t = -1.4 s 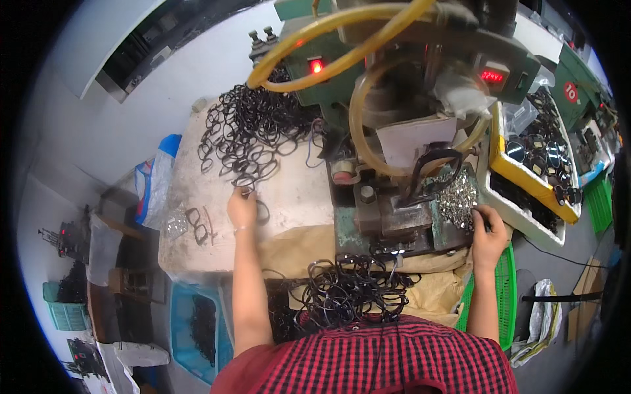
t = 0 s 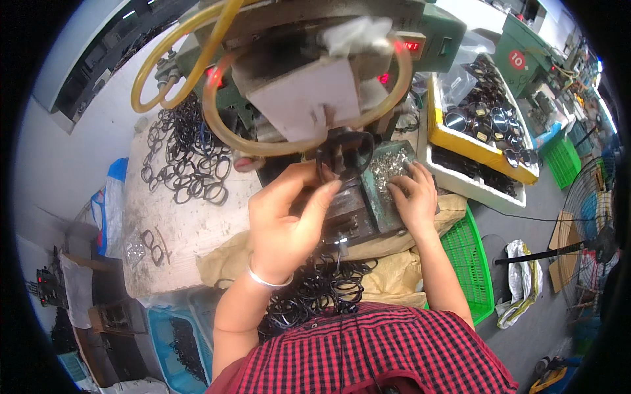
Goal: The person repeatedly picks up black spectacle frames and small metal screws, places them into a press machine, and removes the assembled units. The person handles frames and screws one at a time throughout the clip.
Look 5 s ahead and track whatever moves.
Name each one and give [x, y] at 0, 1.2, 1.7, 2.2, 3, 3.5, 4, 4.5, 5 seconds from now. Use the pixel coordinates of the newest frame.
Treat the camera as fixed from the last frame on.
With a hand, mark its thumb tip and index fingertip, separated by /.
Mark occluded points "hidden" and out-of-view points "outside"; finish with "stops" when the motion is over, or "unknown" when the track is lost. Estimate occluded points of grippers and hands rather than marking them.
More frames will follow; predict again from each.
black spectacle frame: [345, 156] [360, 153] [344, 156] hidden hidden hidden hidden hidden hidden
black spectacle frame: hidden hidden [191, 158] [224, 204] [227, 199] [280, 210] [342, 152] stops
left hand: [333, 187]/[324, 175] [211, 182]/[211, 179] [196, 158]/[195, 162] [215, 202]/[221, 201] [222, 187]/[229, 195] [287, 228]/[277, 217] [334, 185]/[321, 178] [306, 213]/[289, 192] [244, 208]/[250, 197]
right hand: [395, 187]/[397, 181] [419, 191]/[417, 185] [354, 181]/[359, 156] [351, 199]/[356, 162] [407, 199]/[414, 192] [415, 184]/[415, 179] [414, 173]/[416, 164] [405, 169]/[407, 160] [393, 169]/[392, 163]

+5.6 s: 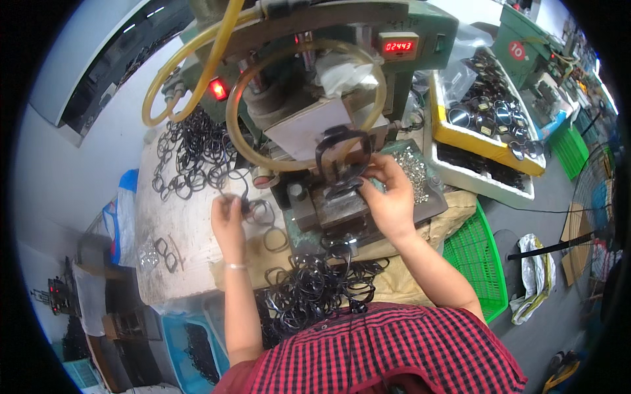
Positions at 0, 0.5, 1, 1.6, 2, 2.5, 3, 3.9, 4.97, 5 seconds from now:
black spectacle frame: [343, 158] [331, 277] hidden hidden hidden hidden hidden hidden hidden hidden
black spectacle frame: [242, 197] [191, 225] [345, 155] [346, 154] [346, 154] [346, 154] [328, 184] hidden hidden hidden
black spectacle frame: hidden hidden hidden hidden hidden [204, 183] [210, 199] [342, 155] [348, 152] [348, 152]
left hand: [236, 199]/[234, 199] [175, 241]/[165, 232] [338, 185]/[327, 182] [221, 218]/[218, 211] [259, 204]/[256, 204] [213, 195]/[213, 188] [211, 200]/[210, 194] [338, 188]/[329, 183] [246, 235]/[238, 228] [248, 218]/[236, 214]
right hand: [358, 180]/[366, 159] [343, 189]/[350, 159] [399, 182]/[403, 177] [405, 175]/[408, 170] [413, 181]/[412, 174] [395, 192]/[391, 184] [354, 184]/[359, 156] [410, 173]/[414, 171] [398, 173]/[396, 166] [398, 173]/[396, 166]

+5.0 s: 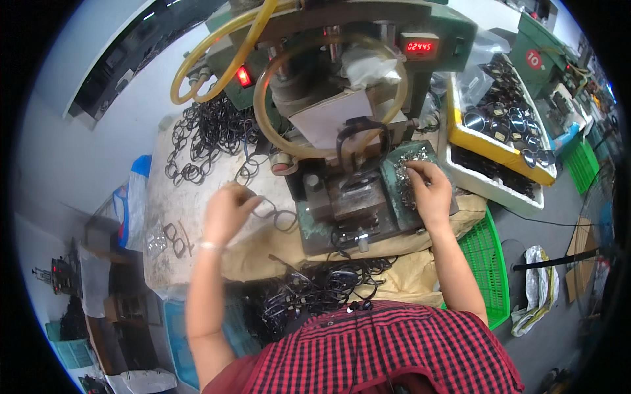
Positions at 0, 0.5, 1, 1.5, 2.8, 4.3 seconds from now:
black spectacle frame: [274, 214] [270, 206] [242, 178] [361, 145] [321, 157] hidden
black spectacle frame: [248, 170] [248, 170] [248, 170] [248, 170] [214, 203] [360, 148]
left hand: [262, 206]/[251, 202] [267, 192]/[265, 195] [226, 190]/[220, 185] [352, 178]/[342, 173] [208, 196]/[206, 188] [355, 177]/[347, 168]
right hand: [412, 172]/[411, 165] [383, 179]/[384, 159] [360, 181]/[369, 154] [414, 185]/[417, 180] [443, 204]/[445, 197] [400, 172]/[400, 166]

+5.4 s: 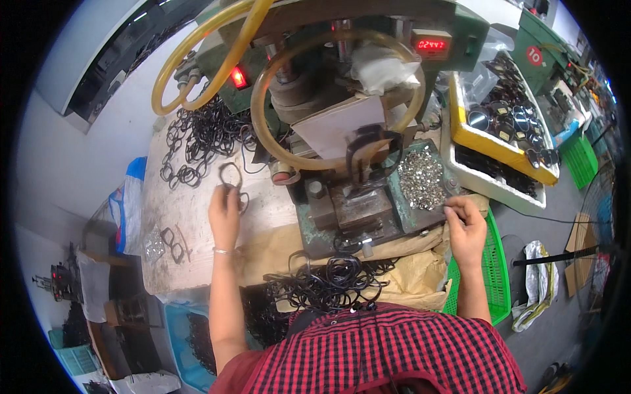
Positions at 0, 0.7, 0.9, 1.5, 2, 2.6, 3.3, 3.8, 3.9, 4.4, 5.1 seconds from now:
black spectacle frame: [373, 156] [339, 215] hidden hidden hidden hidden hidden hidden hidden hidden hidden
black spectacle frame: [234, 187] [242, 190] [213, 210] [374, 139] [417, 163] [417, 163] [370, 154] hidden hidden hidden hidden
black spectacle frame: hidden hidden hidden hidden hidden hidden [239, 218] [259, 191] [249, 198] [216, 194] [256, 160]
bunch of black spectacle frames: [212, 130] [212, 130] [212, 130] [212, 130] [208, 109] [234, 167] [217, 187] stops
left hand: [235, 191]/[236, 194] [221, 187]/[218, 184] [205, 219]/[198, 210] [364, 184]/[354, 178] [233, 111]/[229, 107] [237, 175]/[225, 167] [242, 222]/[246, 214] [257, 184]/[249, 183] [248, 189]/[240, 186] [197, 201]/[204, 199] [235, 160]/[233, 150]
right hand: [447, 213]/[448, 204] [367, 181]/[371, 147] [367, 190]/[373, 152] [415, 178]/[418, 173] [438, 184]/[437, 172] [432, 179]/[434, 171] [378, 179]/[384, 150] [360, 184]/[368, 149] [405, 171]/[405, 155] [420, 170]/[420, 163] [359, 182]/[366, 150]

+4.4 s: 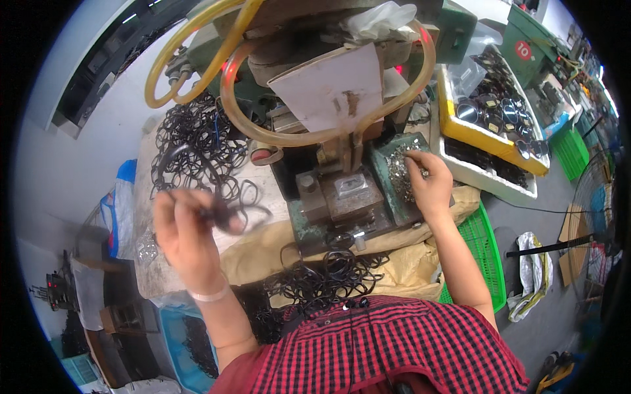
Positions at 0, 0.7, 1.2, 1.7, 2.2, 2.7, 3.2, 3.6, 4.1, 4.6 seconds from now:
black spectacle frame: [205, 195] [243, 159] [350, 156] [366, 131] [393, 141] [393, 141] [359, 150] [318, 279] hidden hidden
black spectacle frame: hidden hidden hidden hidden hidden [184, 194] [193, 207] [176, 196] [362, 142] [373, 148]
left hand: [185, 202]/[192, 200] [221, 158]/[218, 148] [344, 188]/[334, 184] [346, 173]/[336, 166] [153, 242]/[152, 240] [187, 198]/[188, 196] [192, 207]/[191, 210] [176, 216]/[167, 203] [349, 178]/[339, 168] [319, 264]/[311, 246]
right hand: [410, 164]/[410, 157] [349, 177]/[354, 144] [409, 175]/[413, 164] [385, 155]/[387, 152] [429, 164]/[427, 156] [437, 180]/[437, 173] [369, 176]/[370, 155] [352, 176]/[359, 145] [409, 177]/[412, 169] [414, 166]/[417, 158]

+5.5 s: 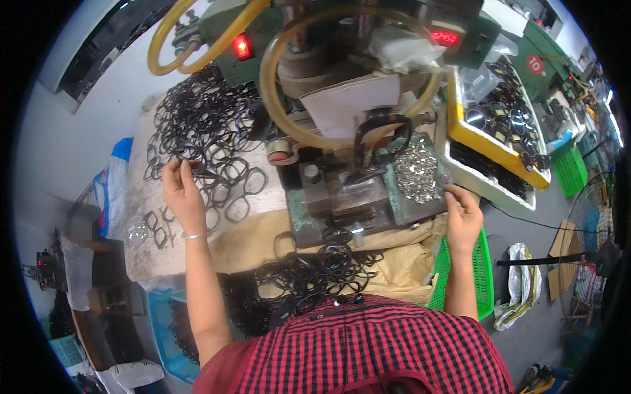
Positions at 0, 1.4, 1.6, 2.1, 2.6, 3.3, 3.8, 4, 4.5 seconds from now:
black spectacle frame: [195, 167] [366, 138] [377, 129] [377, 145] [377, 145] [370, 143] [355, 193] hidden hidden
black spectacle frame: hidden hidden hidden hidden [174, 188] [238, 179] [297, 169] [359, 143] [398, 140]
left hand: [186, 164]/[184, 158] [352, 169]/[339, 156] [362, 169]/[353, 160] [158, 185]/[157, 176] [179, 190]/[178, 185] [232, 174]/[232, 173] [308, 212]/[293, 194] [353, 177]/[344, 167] [320, 207]/[309, 188]
right hand: [449, 196]/[448, 188] [413, 174]/[418, 166] [414, 169]/[420, 162] [419, 171]/[423, 163] [456, 198]/[456, 194] [373, 170]/[381, 146] [382, 189]/[379, 152] [412, 175]/[417, 164] [419, 166]/[422, 160]

